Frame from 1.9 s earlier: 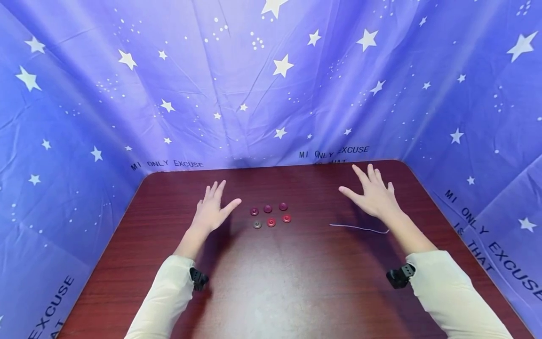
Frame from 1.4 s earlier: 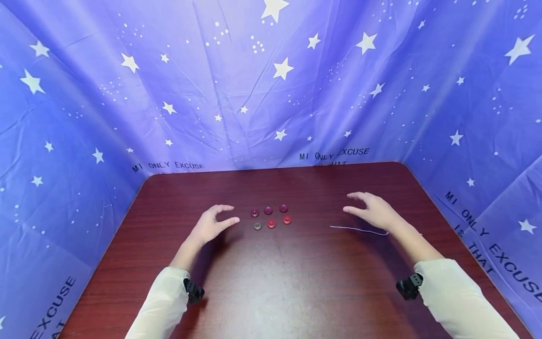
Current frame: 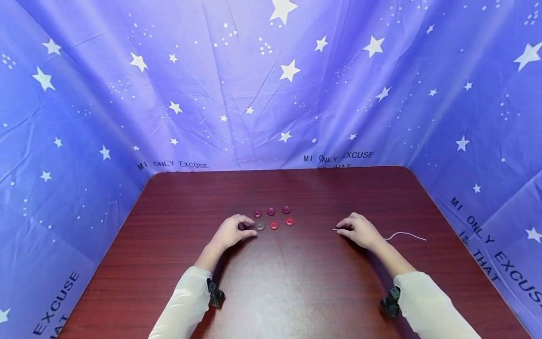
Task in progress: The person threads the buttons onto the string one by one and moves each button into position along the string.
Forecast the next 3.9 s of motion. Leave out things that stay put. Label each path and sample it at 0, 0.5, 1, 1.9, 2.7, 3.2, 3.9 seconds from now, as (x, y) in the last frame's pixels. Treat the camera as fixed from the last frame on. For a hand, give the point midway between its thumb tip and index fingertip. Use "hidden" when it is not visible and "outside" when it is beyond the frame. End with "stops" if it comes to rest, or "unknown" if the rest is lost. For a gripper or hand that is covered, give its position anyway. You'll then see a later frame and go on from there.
thin pale string: (389, 238) (385, 238) (383, 237) (376, 233) (371, 232) (364, 231) (358, 229)
gray button: (260, 227) (260, 227) (261, 226) (261, 226) (260, 220) (264, 216) (271, 216)
left hand: (258, 230) (263, 229) (265, 228) (266, 229) (265, 221) (268, 217) (275, 218)
right hand: (342, 232) (341, 230) (339, 230) (332, 224) (326, 222) (321, 221) (314, 221)

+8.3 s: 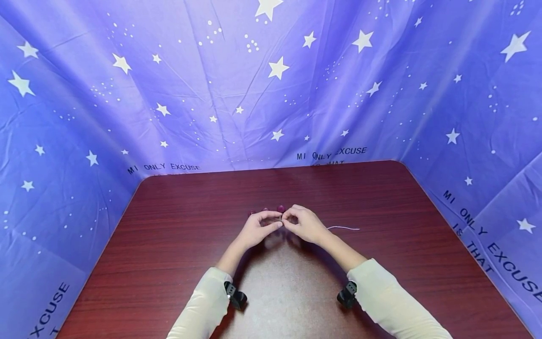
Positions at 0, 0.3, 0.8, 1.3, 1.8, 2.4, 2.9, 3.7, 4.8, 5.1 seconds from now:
thin pale string: (330, 227) (331, 227) (330, 228) (329, 227) (330, 227) (330, 227) (331, 227) (335, 227) (293, 224) (298, 223)
gray button: (280, 219) (281, 219) (280, 219) (280, 220) (281, 221) (281, 222) (282, 222) (287, 224) (297, 223) (302, 222)
right hand: (287, 223) (286, 221) (285, 220) (286, 221) (287, 221) (285, 224) (284, 223) (290, 226) (300, 225) (304, 224)

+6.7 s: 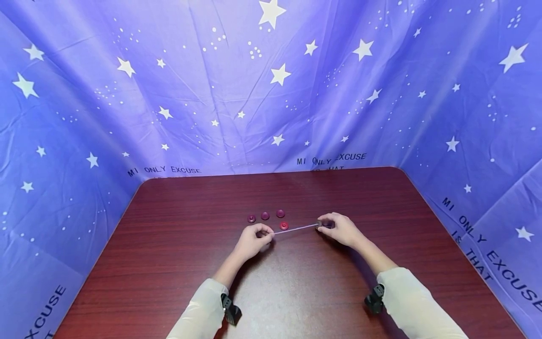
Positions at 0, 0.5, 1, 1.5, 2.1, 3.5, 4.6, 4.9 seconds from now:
gray button: (319, 223) (323, 224) (327, 224) (331, 223) (336, 222) (339, 224) hidden hidden
right hand: (323, 226) (328, 226) (331, 225) (334, 225) (339, 224) (345, 225) (327, 223) (323, 224)

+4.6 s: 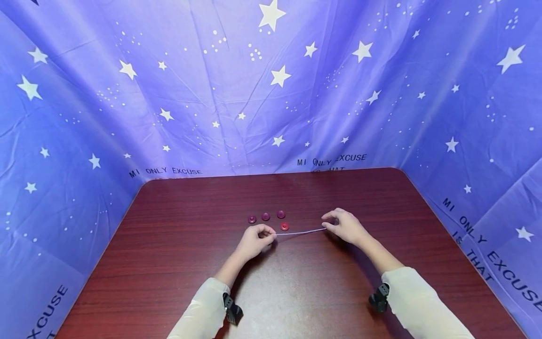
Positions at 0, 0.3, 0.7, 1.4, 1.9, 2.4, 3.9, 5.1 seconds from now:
thin pale string: (318, 230) (316, 231) (310, 232) (296, 234) (328, 228) stops
right hand: (327, 224) (323, 225) (315, 226) (300, 230) (290, 233) (286, 236) stops

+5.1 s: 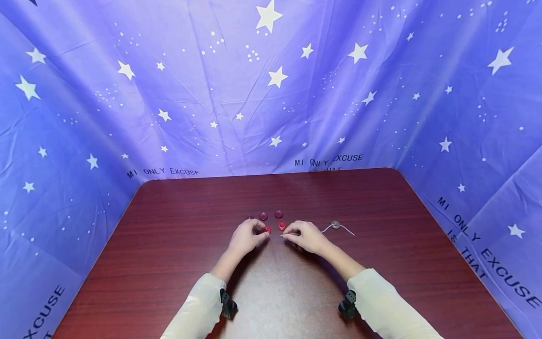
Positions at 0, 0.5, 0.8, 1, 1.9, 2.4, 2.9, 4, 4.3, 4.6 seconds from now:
red button: (268, 229) (267, 230) (267, 230) (267, 230) (269, 230) (269, 228) (271, 227) (278, 229) stops
left hand: (270, 233) (273, 232) (273, 232) (273, 233) (275, 234) (276, 231) (276, 230) (281, 232) stops

